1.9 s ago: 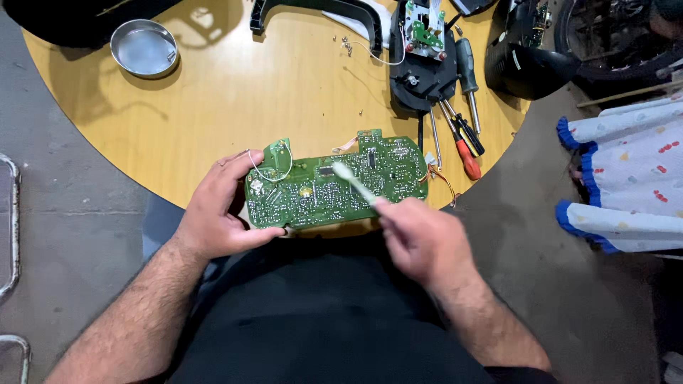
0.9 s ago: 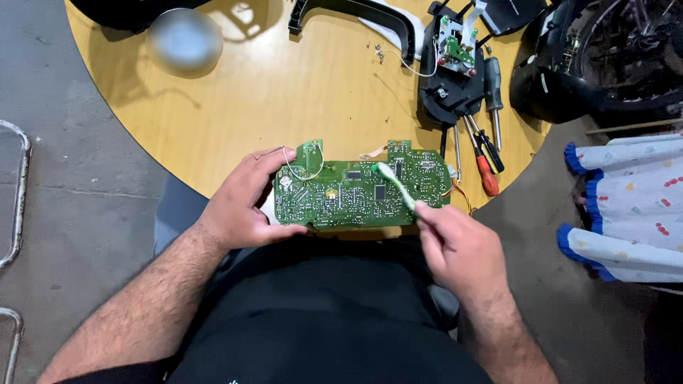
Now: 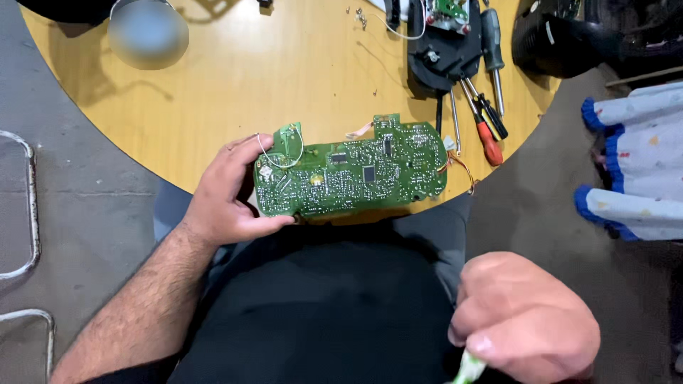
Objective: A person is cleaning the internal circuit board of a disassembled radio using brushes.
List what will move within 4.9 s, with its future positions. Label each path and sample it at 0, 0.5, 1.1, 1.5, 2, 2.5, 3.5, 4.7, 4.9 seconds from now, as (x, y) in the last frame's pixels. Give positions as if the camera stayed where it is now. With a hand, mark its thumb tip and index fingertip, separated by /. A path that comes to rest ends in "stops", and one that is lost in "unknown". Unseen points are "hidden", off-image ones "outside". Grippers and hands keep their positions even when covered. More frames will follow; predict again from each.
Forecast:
green circuit board: (350, 174) (351, 174) (352, 172) (353, 172) (350, 170) (351, 169) (334, 171) stops
green and white toothbrush: (470, 366) (399, 193) (378, 196) (364, 207) (389, 197) (369, 223) (340, 198) (330, 169) (321, 189)
right hand: (486, 349)/(470, 344) (420, 218)/(411, 203) (392, 215)/(385, 211) (378, 227)/(381, 231) (406, 220)/(405, 221) (387, 244)/(384, 248) (355, 217)/(356, 214) (340, 187)/(346, 190) (337, 208)/(339, 207)

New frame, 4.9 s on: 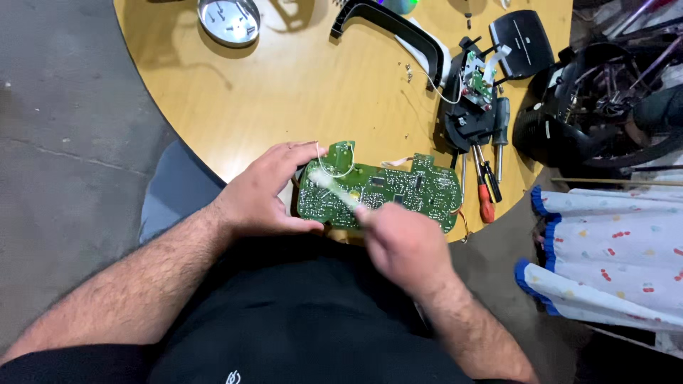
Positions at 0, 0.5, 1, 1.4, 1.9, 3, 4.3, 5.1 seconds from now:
green and white toothbrush: (355, 206) (356, 199) (356, 208) (370, 217) (379, 200) (353, 192) (341, 225) (344, 208)
right hand: (367, 227)/(369, 227) (366, 220)/(371, 227) (369, 228)/(372, 231) (384, 239)/(384, 238) (389, 224)/(390, 222) (365, 212)/(365, 214) (354, 243)/(358, 247) (358, 230)/(359, 233)

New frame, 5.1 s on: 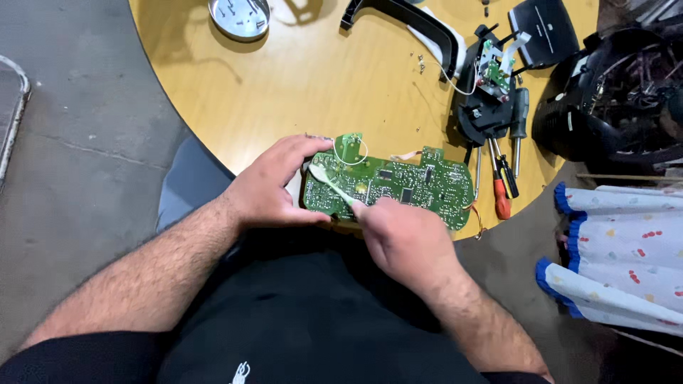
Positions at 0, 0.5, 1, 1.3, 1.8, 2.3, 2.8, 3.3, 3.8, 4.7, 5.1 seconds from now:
green and white toothbrush: (351, 202) (372, 225) (384, 212) (382, 222) (359, 221) (385, 217) (436, 257) (544, 241) (530, 172) (523, 166) (523, 166)
long black paintbrush: (467, 156) (467, 156) (467, 156) (467, 156) (467, 156) (467, 156) (467, 156) (467, 156) (467, 156) (461, 182) (453, 218)
left hand: (331, 223)/(331, 146) (331, 223)/(329, 144) (331, 221)/(329, 144) (330, 222)/(328, 144) (330, 222)/(330, 145) (331, 220)/(330, 143) (331, 220)/(329, 139) (332, 221)/(327, 136) (324, 220)/(322, 143) (325, 210)/(326, 134) (326, 210)/(328, 137)
right hand: (364, 225)/(366, 227) (387, 245)/(390, 246) (397, 235)/(397, 234) (397, 248)/(396, 244) (371, 241)/(371, 244) (395, 237)/(399, 244) (444, 266)/(439, 247) (536, 243)/(555, 234) (533, 188)/(540, 181) (457, 224)/(458, 222) (454, 234)/(460, 216)

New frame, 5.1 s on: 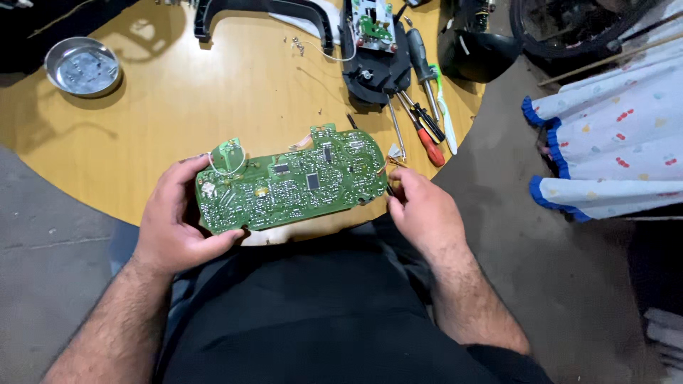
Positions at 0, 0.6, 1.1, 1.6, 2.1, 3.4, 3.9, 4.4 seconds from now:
green circuit board: (291, 183) (286, 184) (273, 188) (265, 188) (249, 192) (253, 187) stops
long black paintbrush: (387, 183) (455, 212) (541, 201) (341, 162) (265, 147) (256, 150) (260, 143) (270, 144)
right hand: (391, 200)/(392, 180) (467, 225)/(471, 227) (534, 218)/(549, 229) (299, 191)/(300, 176) (225, 199)/(222, 183) (194, 206)/(197, 201) (188, 173)/(190, 167) (202, 173)/(205, 167)

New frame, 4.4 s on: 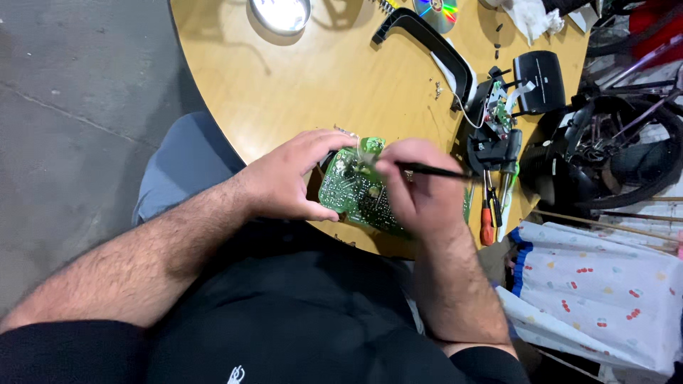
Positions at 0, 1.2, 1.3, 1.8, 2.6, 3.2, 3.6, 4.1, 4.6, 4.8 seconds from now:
green circuit board: (383, 192) (387, 192) (389, 190) (392, 191) (395, 190) (397, 189) (399, 191) stops
long black paintbrush: (438, 172) (444, 193) (436, 210) (430, 225) (447, 226) (452, 228) (447, 237) (449, 223) (448, 257) (447, 251)
right hand: (374, 163)/(376, 158) (389, 175)/(391, 169) (373, 206)/(375, 207) (377, 209)/(371, 206) (391, 209)/(388, 208) (403, 212)/(396, 207) (393, 219)/(388, 220) (409, 201)/(401, 197) (389, 237)/(386, 238) (393, 238)/(391, 242)

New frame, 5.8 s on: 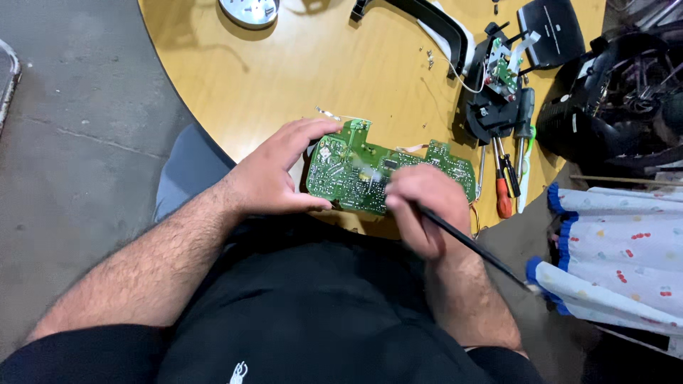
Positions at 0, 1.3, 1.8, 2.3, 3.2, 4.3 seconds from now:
long black paintbrush: (438, 221) (452, 249) (454, 245) (450, 245) (462, 204) (451, 211)
right hand: (390, 202)/(385, 197) (394, 233)/(393, 236) (395, 228)/(395, 232) (394, 234)/(392, 239) (402, 185)/(400, 185) (391, 186)/(389, 189)

